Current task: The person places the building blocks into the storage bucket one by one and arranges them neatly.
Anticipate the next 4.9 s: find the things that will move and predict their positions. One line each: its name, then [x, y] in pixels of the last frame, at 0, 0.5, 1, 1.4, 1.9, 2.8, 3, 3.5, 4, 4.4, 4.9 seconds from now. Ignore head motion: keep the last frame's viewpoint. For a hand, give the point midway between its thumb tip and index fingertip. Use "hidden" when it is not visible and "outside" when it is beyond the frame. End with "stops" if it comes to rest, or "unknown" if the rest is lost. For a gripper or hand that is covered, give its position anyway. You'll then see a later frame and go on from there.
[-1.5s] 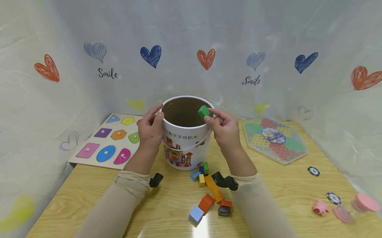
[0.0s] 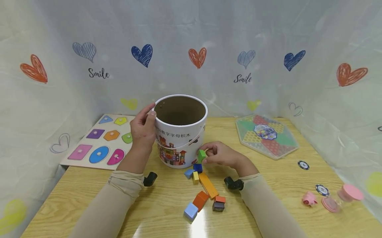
light green block: [202, 155] [206, 123] [199, 112] hidden hidden hidden hidden hidden hidden hidden hidden
medium blue flat block: [189, 173] [189, 173] [189, 173] [189, 173] [189, 173] [190, 172] [191, 174] [187, 175] [186, 174] [185, 174] [180, 162]
right hand: [200, 159] [202, 126] [197, 113] [201, 119] [194, 166] [188, 178] [189, 177] [187, 177] [186, 176] [184, 177] [179, 163]

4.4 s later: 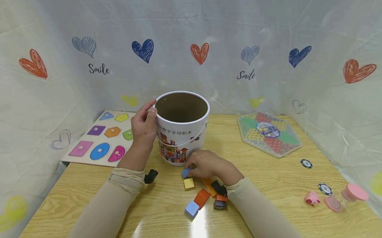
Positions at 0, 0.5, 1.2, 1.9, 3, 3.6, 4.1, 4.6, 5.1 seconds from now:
medium blue flat block: [186, 173] [181, 160] hidden hidden hidden hidden hidden hidden hidden
yellow block: [189, 184] [189, 184] [189, 184] [189, 184] [188, 183] [181, 171] [198, 108] [196, 113] hidden
right hand: [185, 175] [180, 162] [188, 139] [187, 139] [189, 186] [183, 169] [197, 111] [196, 112] [207, 132]

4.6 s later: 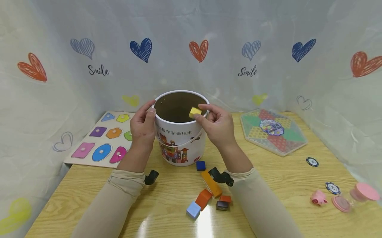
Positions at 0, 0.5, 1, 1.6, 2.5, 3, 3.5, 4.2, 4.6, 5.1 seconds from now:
dark blue block: [201, 166] [201, 166] [201, 166] [200, 165] [198, 170] [192, 109] [192, 113] hidden hidden hidden
right hand: [195, 112] [207, 132] [202, 168] [204, 166] [198, 170] [191, 113] [192, 114] [205, 167] [207, 182] [208, 177]

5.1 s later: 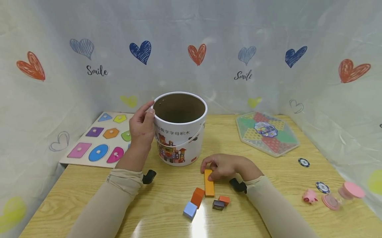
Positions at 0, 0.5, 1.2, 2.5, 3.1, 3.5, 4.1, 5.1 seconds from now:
long yellow-orange block: [209, 183] [205, 174] [199, 114] hidden hidden hidden hidden hidden
large red-orange block: [198, 197] [198, 197] [198, 197] [198, 197] [187, 192] [182, 163] [190, 111] hidden
right hand: [205, 176] [211, 169] [209, 116] [189, 189] [193, 191] [192, 162] [197, 118] [200, 141]

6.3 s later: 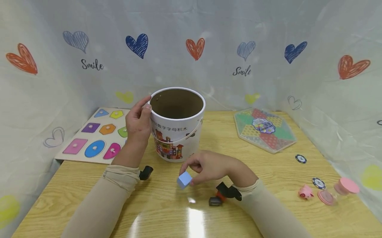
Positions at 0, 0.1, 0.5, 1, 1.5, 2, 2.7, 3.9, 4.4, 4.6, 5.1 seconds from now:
light blue cube: [184, 180] [184, 167] [189, 116] [187, 111] hidden hidden hidden hidden hidden hidden hidden
small orange block: [220, 196] [220, 196] [220, 196] [220, 196] [220, 196] [220, 196] [213, 183] [199, 106] hidden hidden hidden
right hand: [185, 181] [184, 168] [190, 120] [192, 113] [203, 138] [219, 193] [212, 185] [197, 108] [200, 117] [201, 147] [213, 200]

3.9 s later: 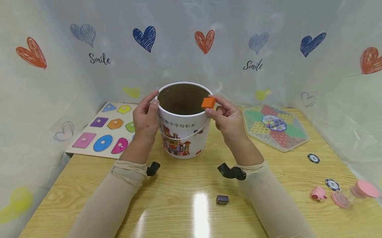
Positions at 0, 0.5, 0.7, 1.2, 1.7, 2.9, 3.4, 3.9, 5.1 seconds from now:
dark purple letter block: [222, 200] [222, 200] [222, 200] [222, 200] [219, 195] [205, 101] hidden hidden hidden
left hand: [154, 96] [154, 96] [155, 96] [155, 96] [154, 96] [155, 97] [155, 97] [155, 97] [133, 143]
right hand: [206, 104] [210, 114] [210, 146] [221, 199] [217, 197] [203, 99] [206, 102] stops

